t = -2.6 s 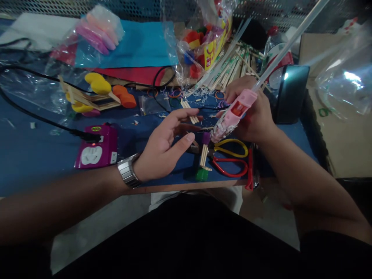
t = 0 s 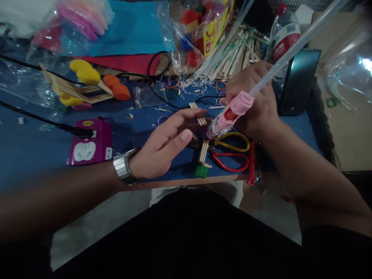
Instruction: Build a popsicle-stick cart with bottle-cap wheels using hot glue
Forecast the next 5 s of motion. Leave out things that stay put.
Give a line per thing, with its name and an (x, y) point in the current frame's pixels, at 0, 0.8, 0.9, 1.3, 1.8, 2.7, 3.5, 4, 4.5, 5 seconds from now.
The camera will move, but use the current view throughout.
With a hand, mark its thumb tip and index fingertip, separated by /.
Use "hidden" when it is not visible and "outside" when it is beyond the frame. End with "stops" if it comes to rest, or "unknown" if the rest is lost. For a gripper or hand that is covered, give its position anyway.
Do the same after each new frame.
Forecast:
pink hot glue gun: (231, 115) (232, 114) (232, 114) (232, 114) (230, 114) (233, 115) (238, 101) (245, 88) (256, 69) (247, 69)
bundle of three short wooden sticks: (198, 114) (198, 114) (198, 114) (198, 114) (198, 115) (198, 114) (193, 109) (191, 107) (192, 118) (195, 125)
left hand: (192, 136)/(211, 112) (193, 135)/(211, 113) (193, 134)/(212, 113) (191, 137)/(210, 113) (191, 136)/(211, 113) (192, 136)/(211, 114) (187, 126)/(203, 108) (188, 123)/(203, 108) (196, 124)/(201, 116) (201, 125)/(201, 124)
right hand: (225, 100)/(226, 102) (229, 96)/(227, 102) (229, 97)/(226, 102) (227, 100)/(221, 99) (225, 101)/(224, 103) (227, 98)/(221, 100) (215, 103)/(228, 90) unknown

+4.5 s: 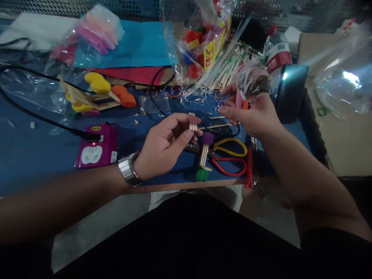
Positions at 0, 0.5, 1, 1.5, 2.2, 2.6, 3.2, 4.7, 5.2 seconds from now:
pink hot glue gun: (250, 83) (243, 83) (222, 86) (220, 86) (219, 86) (219, 87) (213, 95) (212, 99) (212, 99)
bundle of three short wooden sticks: (194, 125) (196, 131) (204, 140) (205, 141) stops
left hand: (197, 130)/(201, 123) (202, 131)/(201, 130) (210, 141)/(209, 142) (211, 144)/(212, 145) (212, 145)/(212, 146) (211, 145)/(213, 147) (206, 144)/(209, 146) (207, 144)/(207, 144) (207, 144)/(205, 144)
right hand: (213, 112)/(223, 98) (211, 105)/(220, 98) (213, 104)/(228, 103) (212, 103)/(228, 101) (211, 102)/(227, 102) (210, 104)/(228, 102) (216, 105)/(218, 106) (275, 118)/(302, 122) (225, 135)/(230, 128)

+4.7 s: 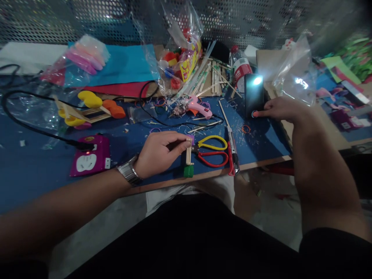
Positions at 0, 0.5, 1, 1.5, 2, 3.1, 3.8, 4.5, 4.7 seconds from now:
stick cart frame with green and purple cap wheels: (189, 156) (189, 156) (189, 155) (188, 158) (183, 151) (175, 130) (170, 127) stops
bundle of three short wooden sticks: (189, 140) (190, 143) (187, 143) (189, 144) (190, 142) (194, 119) (189, 115) stops
left hand: (191, 142)/(192, 143) (191, 143)/(191, 144) (192, 142)/(185, 150) (192, 144)/(191, 144) (180, 130)/(187, 135) (183, 133)/(177, 128) (180, 130)/(173, 126) (181, 128)/(175, 127) (183, 127)/(175, 127)
right hand: (249, 116)/(268, 117) (203, 132)/(207, 127) (190, 145)/(184, 142) (201, 145)/(184, 140) (195, 143)/(187, 142) (191, 138)/(189, 125) (193, 134)/(192, 120) (227, 76)/(227, 79) (191, 125)/(192, 117)

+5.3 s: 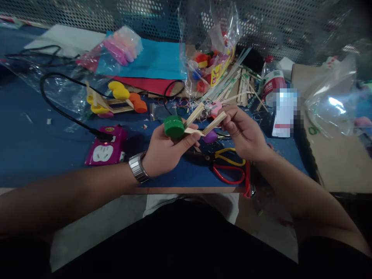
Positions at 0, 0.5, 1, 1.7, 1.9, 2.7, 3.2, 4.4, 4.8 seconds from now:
stick cart frame with green and purple cap wheels: (194, 132) (197, 137) (197, 137) (196, 135) (197, 136) (198, 140) (199, 140) (198, 135) (197, 136)
bundle of three short wooden sticks: (214, 124) (215, 128) (208, 126) (205, 125) (208, 126) (219, 130) (224, 140) (216, 125) (215, 126)
left hand: (206, 135)/(196, 132) (211, 141)/(195, 141) (212, 140)/(201, 141) (206, 136)/(200, 138) (206, 138)/(200, 139) (212, 149)/(200, 139) (209, 143)/(204, 137) (207, 138)/(202, 135) (208, 139)/(202, 136)
right hand: (225, 125)/(224, 128) (210, 141)/(214, 137) (222, 132)/(220, 137) (260, 97)/(254, 110) unknown

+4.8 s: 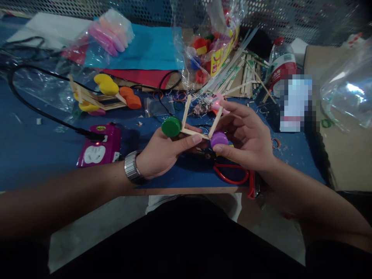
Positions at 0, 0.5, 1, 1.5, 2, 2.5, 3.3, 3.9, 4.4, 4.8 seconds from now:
stick cart frame with green and purple cap wheels: (195, 133) (195, 133) (204, 123) (201, 126) (200, 134) (211, 159) (216, 173) (210, 174) (204, 156) (203, 151)
bundle of three short wooden sticks: (216, 122) (216, 120) (219, 106) (218, 120) (217, 131) (232, 160) (238, 174) (230, 177) (226, 153) (223, 143)
left hand: (207, 137)/(201, 133) (206, 135)/(200, 132) (202, 132)/(192, 118) (192, 128)/(187, 107) (198, 141)/(195, 113) (208, 157)/(210, 139) (215, 177)/(216, 164) (216, 167)/(207, 162) (212, 162)/(202, 158) (208, 160)/(199, 156)
right hand: (211, 158)/(216, 105) (213, 150)/(217, 98) (219, 127)/(219, 106) (215, 135)/(209, 112) (211, 145)/(203, 121) (228, 109)/(229, 109) (234, 111)/(230, 111) (227, 114)/(224, 115) (233, 113)/(232, 113) (227, 119)/(224, 114)

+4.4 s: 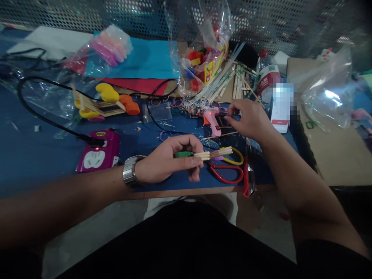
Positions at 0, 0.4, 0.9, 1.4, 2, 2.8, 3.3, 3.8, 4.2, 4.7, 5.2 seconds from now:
stick cart frame with green and purple cap wheels: (201, 157) (200, 152) (198, 144) (187, 135) (187, 132) (194, 135) (195, 135) (195, 135) (190, 133) (188, 133) (186, 133)
bundle of three short wooden sticks: (221, 153) (217, 144) (215, 136) (195, 118) (193, 115) (199, 123) (199, 124) (199, 124) (198, 119) (195, 118) (191, 117)
single short wooden stick: hidden hidden hidden hidden hidden (211, 138) (206, 141) (206, 140) (208, 135) (201, 146) (203, 143)
left hand: (208, 162)/(199, 159) (204, 159)/(196, 157) (200, 154)/(192, 152) (195, 138)/(188, 141) (195, 136)/(196, 137) (201, 144)/(205, 142) (201, 146)/(208, 147) (201, 145)/(207, 147) (198, 139)/(196, 142) (199, 144)/(194, 143) (198, 142)/(194, 143)
right hand: (227, 117)/(226, 117) (222, 123)/(219, 118) (224, 122)/(221, 121) (224, 119)/(223, 120) (226, 122)/(226, 124) (216, 131)/(221, 136) (207, 146)/(211, 150) (207, 144)/(211, 148) (209, 140)/(214, 144) (206, 149)/(207, 151) (212, 129)/(218, 130)

